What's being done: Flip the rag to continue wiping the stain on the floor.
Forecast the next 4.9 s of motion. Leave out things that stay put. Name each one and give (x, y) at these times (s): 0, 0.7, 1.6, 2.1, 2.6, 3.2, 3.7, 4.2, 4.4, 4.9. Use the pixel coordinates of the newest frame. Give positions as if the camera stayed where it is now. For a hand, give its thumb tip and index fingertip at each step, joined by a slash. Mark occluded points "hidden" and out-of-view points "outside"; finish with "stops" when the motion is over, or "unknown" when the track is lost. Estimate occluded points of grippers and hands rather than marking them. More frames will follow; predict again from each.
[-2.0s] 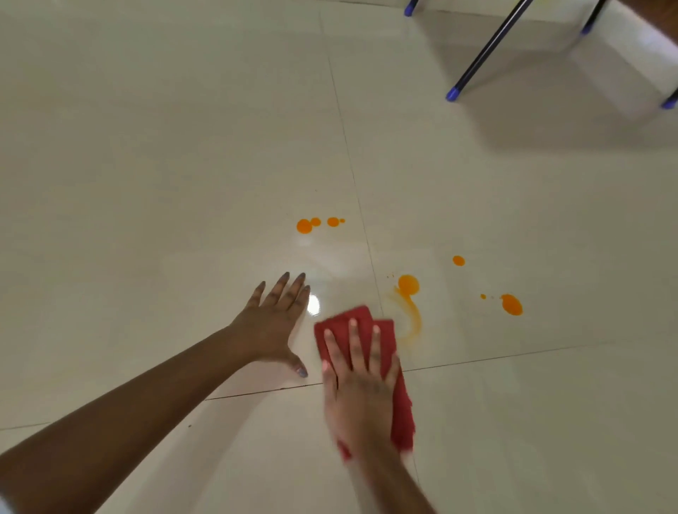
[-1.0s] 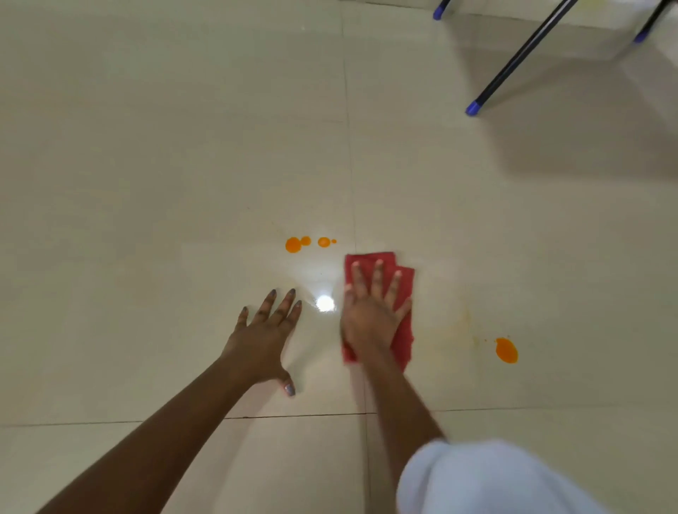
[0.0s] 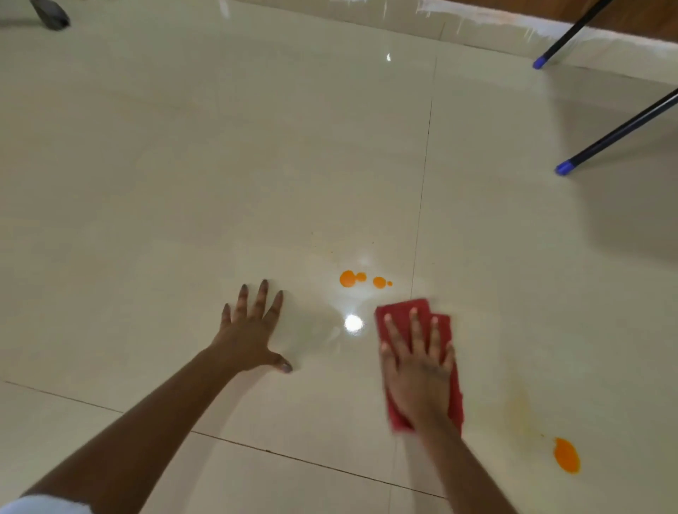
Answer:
red cloth rag: (421, 366) (365, 274) (359, 292) (352, 318) (375, 355) (468, 343) (385, 265) (405, 261) (430, 240) (338, 229)
left hand: (292, 368)/(276, 289) (293, 365)/(270, 286) (266, 352)/(245, 270) (250, 396)/(220, 353) (284, 427)/(254, 370) (372, 347)/(349, 288) (367, 348)/(351, 270) (352, 334)/(344, 267) (306, 295)/(283, 232) (308, 294)/(285, 233)
right hand: (387, 346)/(390, 319) (335, 260)/(337, 237) (332, 280)/(326, 260) (321, 305)/(322, 277) (341, 344)/(339, 313) (436, 317)/(444, 294) (356, 250)/(351, 230) (377, 242)/(376, 219) (406, 218)/(412, 199) (309, 218)/(302, 202)

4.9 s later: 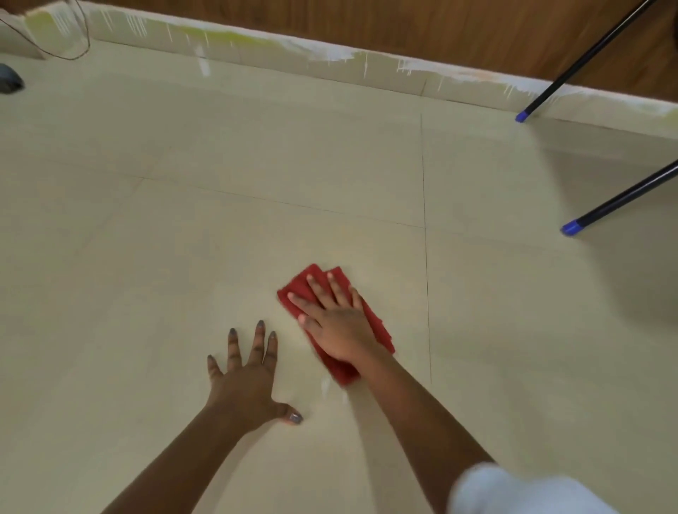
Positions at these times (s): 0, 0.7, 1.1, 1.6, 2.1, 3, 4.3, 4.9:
red cloth rag: (336, 323) (353, 328) (272, 263) (253, 285) (306, 423) outside outside outside
left hand: (303, 416)/(271, 331) (218, 423)/(175, 341) (219, 423)/(178, 340) (217, 423)/(178, 340) (221, 424)/(182, 357) outside/(445, 491) outside/(497, 491) outside/(467, 455)
right hand: (301, 314)/(291, 290) (318, 312)/(311, 290) (238, 251)/(238, 232) (219, 279)/(208, 261) (260, 418)/(239, 392) outside outside outside

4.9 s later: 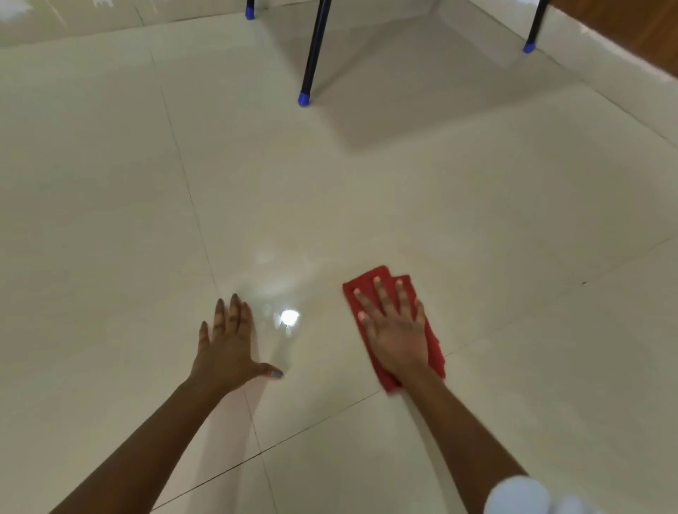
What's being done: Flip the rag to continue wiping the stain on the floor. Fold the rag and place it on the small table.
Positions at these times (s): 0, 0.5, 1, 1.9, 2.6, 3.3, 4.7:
red cloth rag: (394, 329) (301, 338) (291, 396) (356, 386) (296, 448) (218, 293) hidden
left hand: (285, 370)/(243, 298) (270, 366)/(238, 300) (239, 405)/(191, 333) (264, 439)/(225, 354) (219, 395)/(234, 407) (189, 254)/(189, 259) unknown
right hand: (364, 314)/(359, 290) (263, 340)/(256, 313) (250, 403)/(237, 373) (322, 384)/(311, 353) (261, 416)/(232, 406) (255, 278)/(260, 292) unknown

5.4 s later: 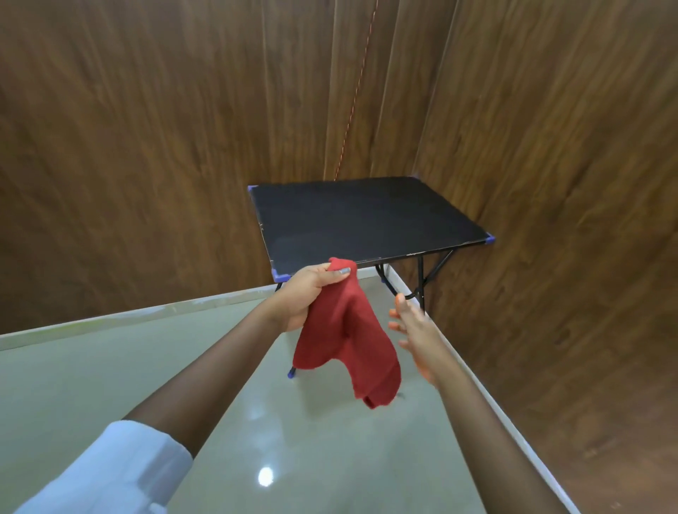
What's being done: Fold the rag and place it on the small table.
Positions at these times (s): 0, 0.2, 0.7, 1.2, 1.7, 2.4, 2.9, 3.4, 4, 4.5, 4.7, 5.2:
red cloth rag: (347, 331) (345, 301) (320, 260) (339, 234) (346, 216) (306, 185) (299, 186) (312, 199) (310, 211) (313, 208) (311, 208) (296, 255)
left hand: (350, 274)/(356, 276) (343, 256)/(350, 260) (304, 231)/(308, 228) (313, 218)/(291, 200) (319, 202)/(309, 192) (287, 183)/(270, 158) (293, 195)/(277, 184) (307, 185)/(309, 184) (296, 206)/(294, 199) (300, 201)/(299, 202) (297, 202)/(303, 202) (288, 253)/(277, 249)
right hand: (396, 296)/(387, 305) (400, 313)/(347, 330) (360, 258)/(358, 249) (370, 226)/(368, 222) (373, 208)/(373, 207) (323, 187)/(329, 173) (309, 177)/(308, 153) (336, 179)/(310, 194) (321, 208)/(321, 196) (324, 200)/(326, 199) (322, 190)/(318, 198) (306, 256)/(313, 251)

